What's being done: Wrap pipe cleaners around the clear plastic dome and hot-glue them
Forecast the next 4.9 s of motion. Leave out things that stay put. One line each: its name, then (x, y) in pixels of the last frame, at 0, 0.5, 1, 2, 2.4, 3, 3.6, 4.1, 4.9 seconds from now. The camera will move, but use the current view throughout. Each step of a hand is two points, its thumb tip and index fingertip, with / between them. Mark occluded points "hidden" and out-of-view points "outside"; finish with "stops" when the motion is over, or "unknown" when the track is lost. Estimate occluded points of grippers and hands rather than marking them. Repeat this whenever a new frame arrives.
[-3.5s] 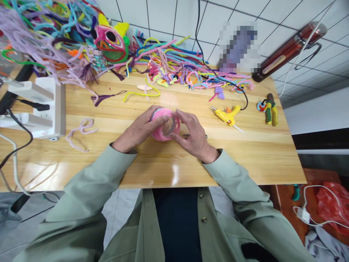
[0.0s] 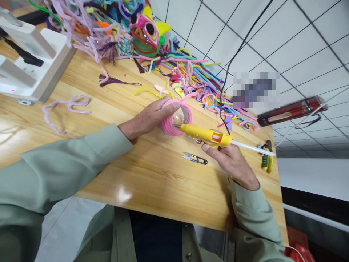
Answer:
yellow hot glue gun: (207, 135) (208, 135) (207, 136) (233, 132) (218, 142) (226, 147) stops
right hand: (201, 145)/(197, 143) (200, 146)/(196, 144) (200, 147)/(200, 148) (218, 140)/(215, 131) (228, 149)/(220, 136) (175, 136)/(195, 109) (174, 136)/(193, 110) (177, 135)/(191, 111) (172, 141)/(171, 124)

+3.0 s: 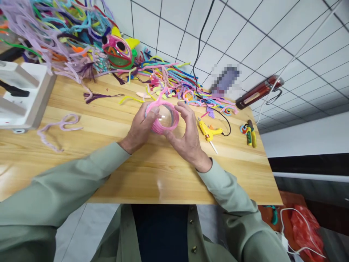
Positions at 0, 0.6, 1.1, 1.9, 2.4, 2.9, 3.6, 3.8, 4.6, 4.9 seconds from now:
clear dome wrapped in pink pipe cleaners: (163, 117) (164, 119) (164, 119) (158, 111) stops
left hand: (158, 105)/(159, 107) (159, 108)/(162, 109) (159, 107)/(162, 110) (152, 102)/(151, 105) stops
right hand: (161, 130)/(171, 105) (160, 131)/(171, 106) (163, 129)/(170, 107) (160, 136)/(156, 122) stops

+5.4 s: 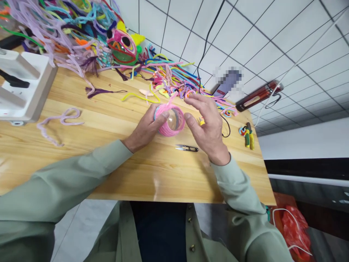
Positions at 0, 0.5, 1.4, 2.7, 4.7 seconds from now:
left hand: (169, 111)/(168, 110) (174, 118)/(173, 113) (170, 119)/(168, 108) (173, 124)/(164, 108) (166, 126)/(165, 107)
right hand: (183, 115)/(179, 101) (181, 116)/(175, 111) (177, 131)/(172, 114) (170, 129)/(169, 115) (170, 128)/(172, 114)

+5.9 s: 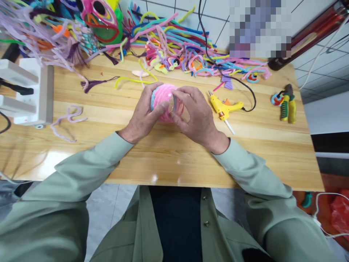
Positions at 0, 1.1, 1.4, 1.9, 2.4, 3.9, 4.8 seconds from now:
clear dome wrapped in pink pipe cleaners: (166, 103) (169, 107) (179, 99) (191, 97) (186, 99) (186, 101) (188, 98)
yellow hot glue gun: (224, 108) (224, 108) (224, 108) (224, 108) (220, 108) (242, 105) (242, 105)
left hand: (166, 108)/(163, 85) (170, 113)/(167, 88) (183, 102)/(179, 83) (194, 96)/(191, 82) (187, 102)/(183, 84) (191, 97)/(186, 85) (193, 95)/(191, 83)
right hand: (171, 112)/(167, 93) (175, 100)/(173, 101) (186, 93)/(185, 94) (200, 87)/(199, 87) (230, 110)/(222, 104) (198, 101)/(191, 92) (189, 111)/(187, 94)

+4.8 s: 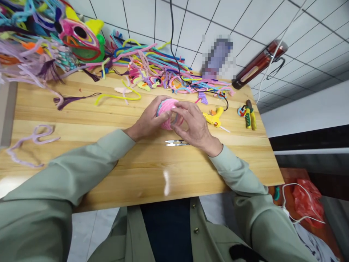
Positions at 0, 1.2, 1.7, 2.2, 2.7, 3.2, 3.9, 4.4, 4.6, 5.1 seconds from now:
left hand: (173, 112)/(172, 100) (175, 119)/(178, 100) (171, 110)/(174, 95) unknown
right hand: (172, 125)/(168, 111) (173, 119)/(173, 103) (175, 118)/(173, 100) (176, 119)/(174, 100) (173, 121)/(170, 102) (174, 117)/(172, 101) (170, 122)/(172, 101) stops

